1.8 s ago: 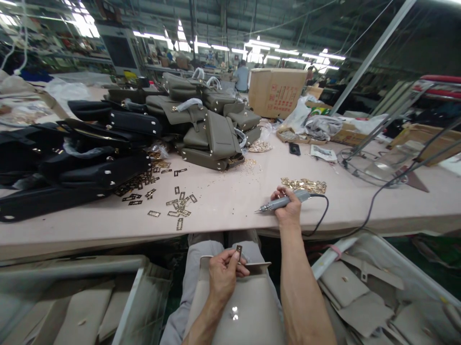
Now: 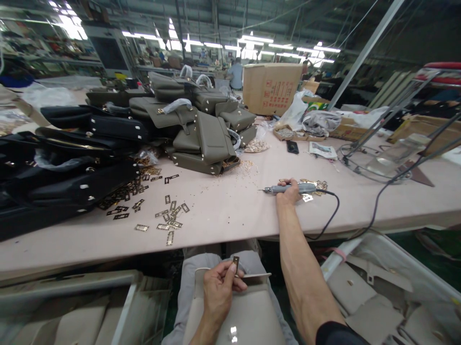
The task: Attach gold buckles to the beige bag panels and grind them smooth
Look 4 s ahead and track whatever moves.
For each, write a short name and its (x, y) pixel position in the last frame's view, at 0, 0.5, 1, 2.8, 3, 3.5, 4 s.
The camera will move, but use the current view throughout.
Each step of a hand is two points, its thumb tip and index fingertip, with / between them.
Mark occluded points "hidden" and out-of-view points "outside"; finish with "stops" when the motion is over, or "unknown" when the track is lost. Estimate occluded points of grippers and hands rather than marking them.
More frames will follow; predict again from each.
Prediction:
beige bag with flap: (235, 316) (234, 316) (234, 317) (237, 333) (236, 332) (236, 339) (237, 340)
gray corded rotary tool: (291, 189) (291, 189) (291, 189) (288, 227) (280, 237) (276, 245) (278, 247)
left hand: (237, 263)/(240, 265) (238, 263)/(240, 265) (238, 263)/(240, 265) (239, 263)/(242, 273) stops
right hand: (292, 178)/(294, 183) (292, 179)/(294, 183) (291, 179)/(294, 183) (289, 209)/(292, 213) (278, 222)/(280, 225) (273, 230)/(276, 233) (275, 232)/(277, 235)

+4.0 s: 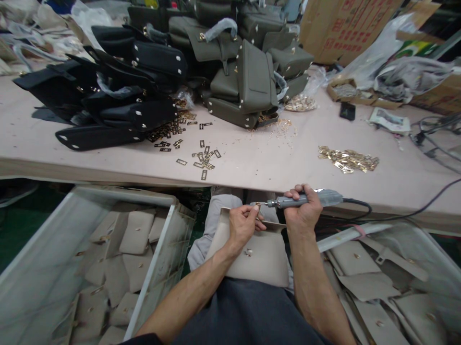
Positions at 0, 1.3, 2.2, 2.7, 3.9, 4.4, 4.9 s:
gray corded rotary tool: (305, 199) (309, 195) (312, 197) (303, 197) (296, 202) (376, 193) (361, 180)
right hand: (306, 186)/(307, 190) (304, 181)/(307, 184) (304, 182)/(308, 186) (283, 181)/(285, 186) (276, 183)/(276, 189) (358, 175)/(367, 178) (359, 163)/(359, 169)

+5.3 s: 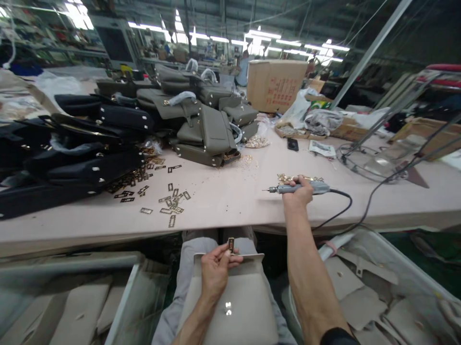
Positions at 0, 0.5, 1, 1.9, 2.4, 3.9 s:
beige bag with flap: (230, 301) (229, 294) (227, 291) (226, 293) (226, 292) (229, 303)
gray corded rotary tool: (300, 189) (286, 184) (284, 184) (286, 185) (287, 184) (257, 239)
right hand: (299, 178)/(302, 182) (286, 176)/(290, 179) (284, 176)/(288, 179) (286, 176)/(289, 179) (287, 176)/(290, 180) (241, 228)/(245, 229)

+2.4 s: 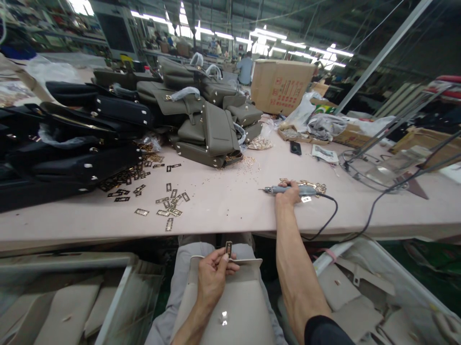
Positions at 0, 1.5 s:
beige bag with flap: (225, 306) (228, 318)
gray corded rotary tool: (290, 190) (263, 252)
right hand: (290, 181)/(294, 186) (245, 239)/(249, 240)

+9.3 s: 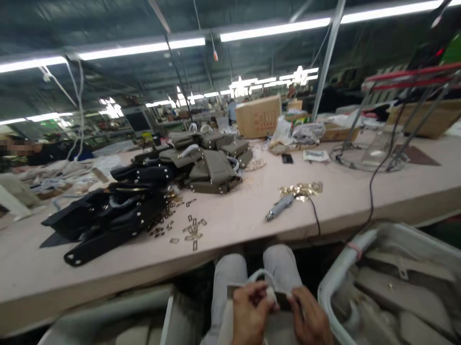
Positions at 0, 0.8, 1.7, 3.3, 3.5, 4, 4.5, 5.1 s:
beige bag with flap: (265, 321) (263, 332) (264, 333) hidden hidden hidden (246, 293) (244, 305)
gold rectangular buckle: hidden hidden hidden (310, 189) (310, 190) (315, 196) (299, 198) (245, 269)
left hand: (276, 290)/(269, 281) (268, 288)/(262, 278) (230, 259)/(230, 262) unknown
right hand: (291, 297)/(283, 290) (282, 294)/(280, 294) (284, 297)/(282, 297) (311, 190)/(311, 187) (312, 189)/(313, 186) (318, 197)/(318, 197) (301, 202)/(301, 200) (249, 264)/(245, 266)

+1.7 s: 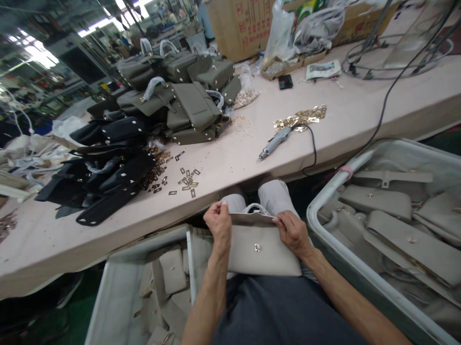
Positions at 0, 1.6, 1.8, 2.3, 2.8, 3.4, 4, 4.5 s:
beige bag with flap: (259, 246) hidden hidden hidden (241, 224) (241, 232) stops
gold rectangular buckle: hidden (310, 118) (310, 120) (315, 125) (296, 130) (240, 207) (239, 212) (239, 213)
right hand: (277, 221)/(275, 221) (312, 119)/(312, 116) (313, 118)/(314, 115) (318, 126)/(318, 127) (299, 134)/(298, 132) (243, 202)/(239, 204) (239, 206)/(236, 207) (243, 211)/(233, 209)

